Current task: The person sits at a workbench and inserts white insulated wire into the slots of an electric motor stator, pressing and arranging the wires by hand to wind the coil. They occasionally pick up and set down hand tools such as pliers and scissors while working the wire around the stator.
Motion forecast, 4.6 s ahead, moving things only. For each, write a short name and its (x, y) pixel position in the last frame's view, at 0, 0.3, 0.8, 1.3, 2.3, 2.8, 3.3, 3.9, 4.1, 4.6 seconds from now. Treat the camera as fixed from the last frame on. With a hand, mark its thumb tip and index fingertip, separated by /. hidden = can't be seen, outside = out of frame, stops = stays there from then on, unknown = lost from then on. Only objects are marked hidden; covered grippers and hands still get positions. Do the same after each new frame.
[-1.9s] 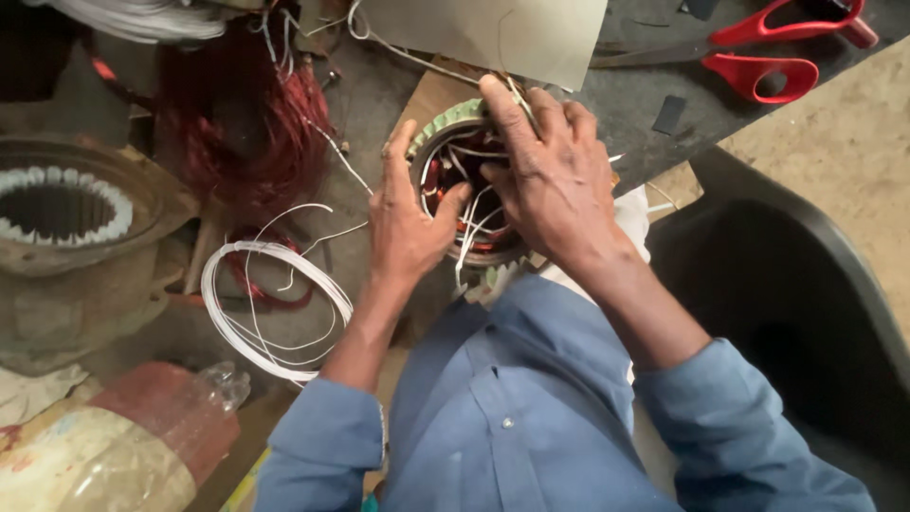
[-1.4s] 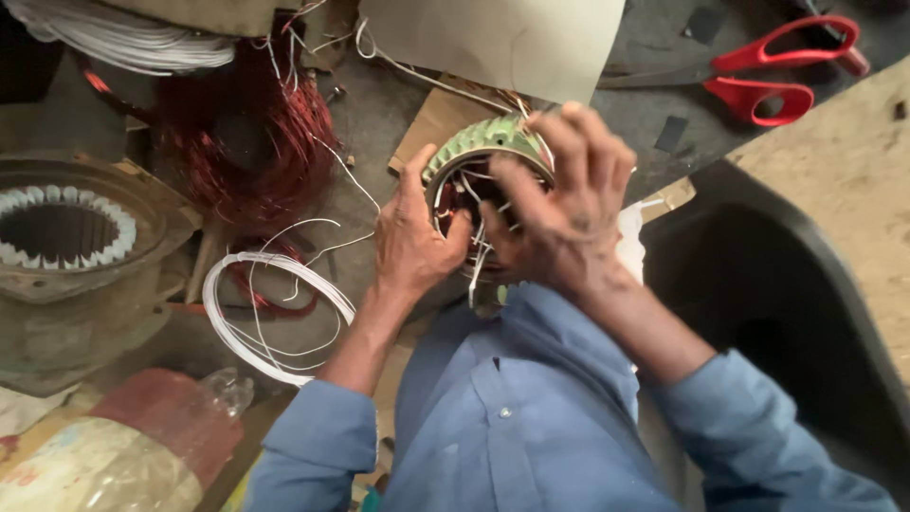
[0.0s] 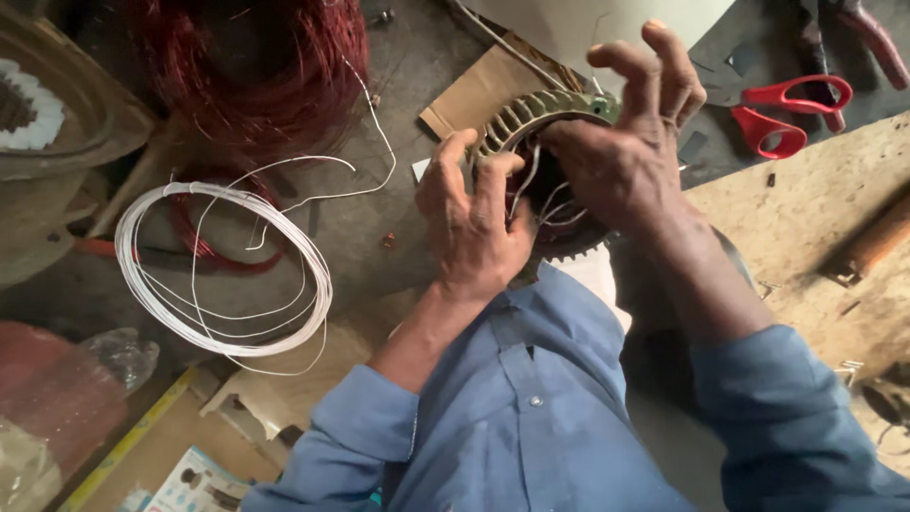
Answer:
green motor stator with white lead wires: (552, 174) (548, 173) (537, 178) (538, 173) (526, 162) (515, 160) (509, 155) (511, 162) (506, 167) (501, 172)
left hand: (520, 201)/(514, 151) (512, 202)/(529, 144) (494, 200)/(508, 147) (473, 158)/(485, 131) (473, 146)/(483, 120) (457, 147)/(447, 94) (464, 133)/(447, 102) (446, 160)/(434, 97) (445, 166)/(431, 112) (435, 175)/(423, 117)
right hand: (559, 155)/(550, 145) (569, 154)/(561, 144) (558, 145)/(547, 125) (531, 252)/(541, 235) (458, 207)/(480, 202) (459, 210)/(477, 185) (452, 209)/(473, 191) (475, 234)/(486, 216) (473, 242)/(485, 221) (471, 244)/(483, 223)

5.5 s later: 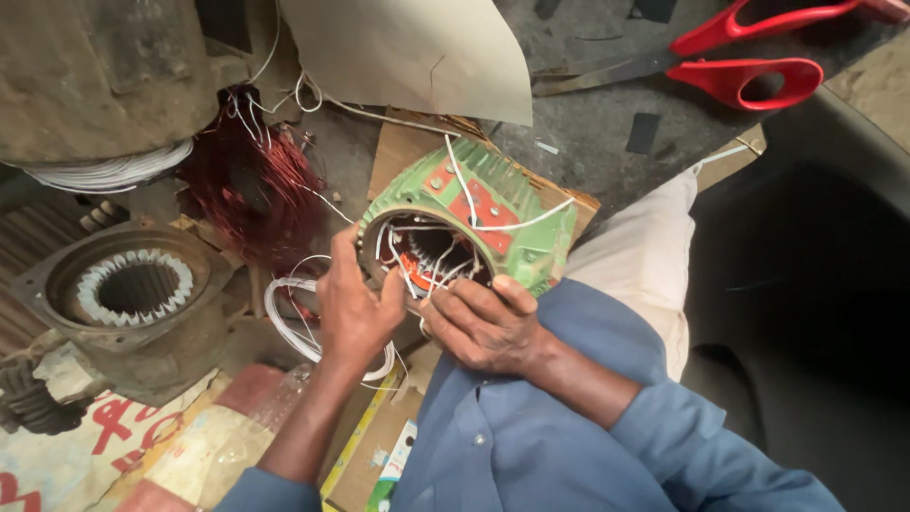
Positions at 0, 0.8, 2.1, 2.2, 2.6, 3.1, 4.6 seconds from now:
green motor stator with white lead wires: (452, 235) (454, 225) (484, 220) (488, 217) (483, 220) (477, 225) (466, 230)
left hand: (397, 265)/(365, 221) (392, 253)/(370, 200) (458, 218)/(413, 182) (459, 213)/(415, 177) (459, 225)/(418, 184) (451, 242)/(410, 186) (467, 247)/(457, 241)
right hand: (428, 316)/(426, 301) (453, 307)/(438, 286) (482, 188)/(500, 175) (482, 181)/(498, 163) (480, 181)/(501, 175) (467, 206)/(483, 190) (460, 204)/(450, 200)

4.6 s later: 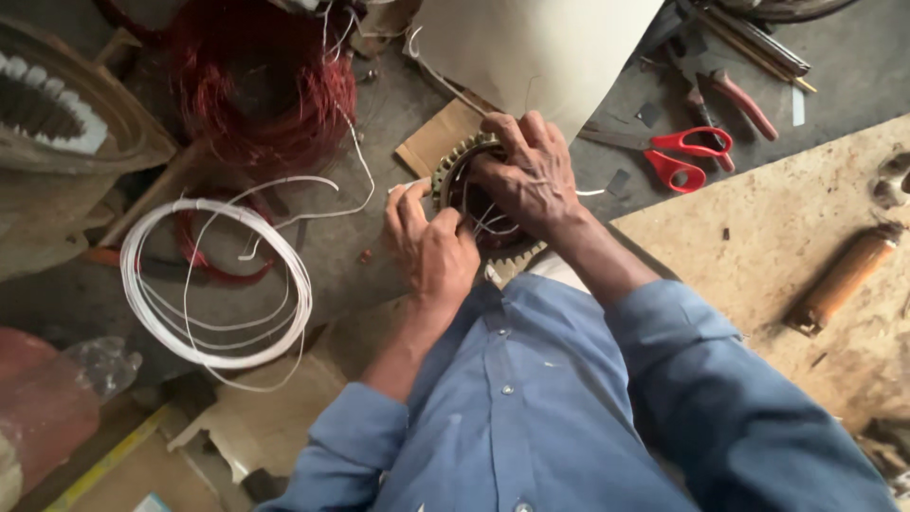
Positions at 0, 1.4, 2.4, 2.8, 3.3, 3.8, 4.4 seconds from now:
red-handled scissors: (654, 148) (639, 157) (636, 151) (652, 151) (669, 153) stops
left hand: (463, 225)/(456, 218) (496, 276)/(456, 246) (489, 319)/(475, 306) (472, 309)/(450, 294) (472, 248)/(456, 239) (491, 252)/(492, 237) (477, 235)/(496, 216)
right hand: (486, 184)/(477, 178) (666, 196)/(663, 186) (660, 170)/(659, 144) (664, 177)/(667, 150) (512, 207)/(488, 190) (553, 204)/(521, 196) (541, 227)/(519, 224)

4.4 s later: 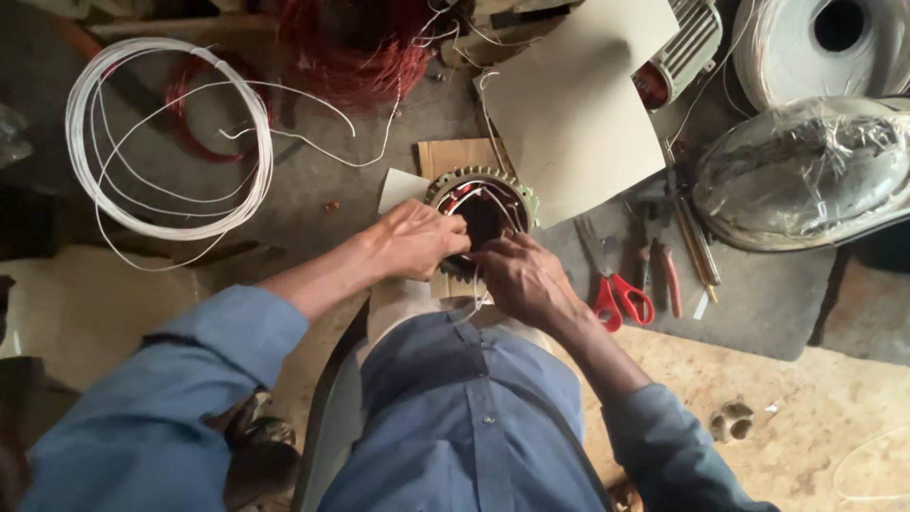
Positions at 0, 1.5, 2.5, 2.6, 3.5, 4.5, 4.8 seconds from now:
left hand: (434, 254)/(458, 249) (451, 210)/(433, 176) (465, 331)/(460, 302) (455, 341)/(448, 293) (539, 260)/(539, 244) (444, 216)/(444, 219) (446, 216)/(446, 211)
right hand: (490, 275)/(475, 261) (503, 216)/(495, 194) (524, 256)/(509, 238) (521, 252)/(515, 234) (560, 250)/(553, 254) (533, 258)/(536, 244) (534, 259)/(535, 246)

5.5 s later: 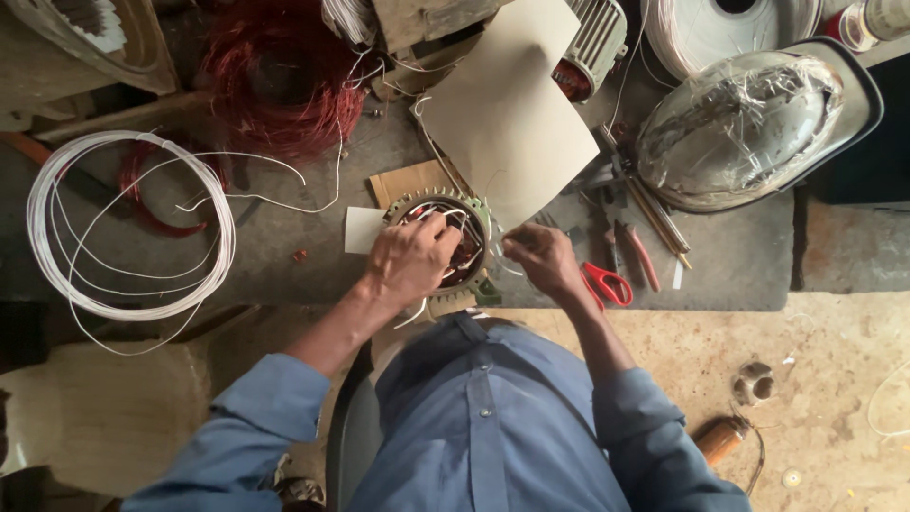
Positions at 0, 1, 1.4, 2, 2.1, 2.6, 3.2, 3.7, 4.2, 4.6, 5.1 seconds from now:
left hand: (443, 244)/(446, 243) (468, 244)/(474, 232) (439, 254)/(445, 241) (437, 304)/(443, 287) (434, 297)/(448, 279) (449, 287)/(459, 274) (442, 253)/(440, 257) (451, 253)/(445, 258) (466, 254)/(461, 251) (453, 254)/(455, 249) (461, 262)/(450, 264)
right hand: (504, 243)/(504, 237) (605, 234)/(615, 235) (624, 235)/(639, 241) (450, 317)/(439, 303) (465, 308)/(456, 305) (484, 293)/(482, 287) (518, 262)/(517, 254) (498, 257)/(495, 246) (488, 252)/(487, 244) (500, 251)/(499, 246) (523, 240)/(523, 236)

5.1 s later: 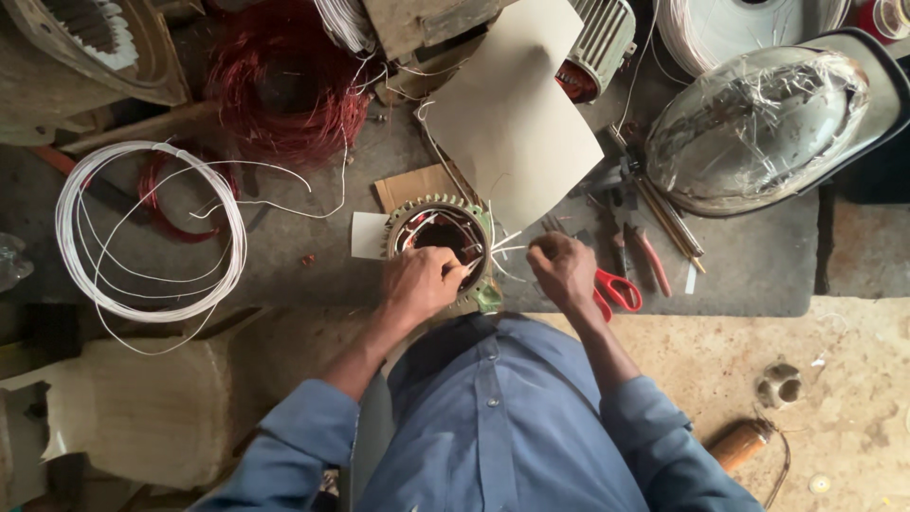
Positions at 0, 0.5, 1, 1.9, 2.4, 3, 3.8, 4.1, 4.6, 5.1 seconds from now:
left hand: (466, 266)/(456, 267) (462, 266)/(457, 261) (469, 254)/(475, 241) (466, 232)/(459, 236) (466, 237)/(463, 240) (466, 237)/(463, 239) (461, 238)/(456, 241) (459, 240)/(453, 243) (464, 254)/(465, 230) (470, 253)/(473, 245)
right hand: (529, 243)/(530, 239) (549, 290)/(551, 285) (514, 252)/(500, 221) (526, 245)/(516, 234) (535, 260)/(528, 251) (574, 275)/(564, 268) (501, 280)/(489, 197) (490, 266)/(486, 232) (491, 262)/(493, 248) (485, 251)/(486, 247)

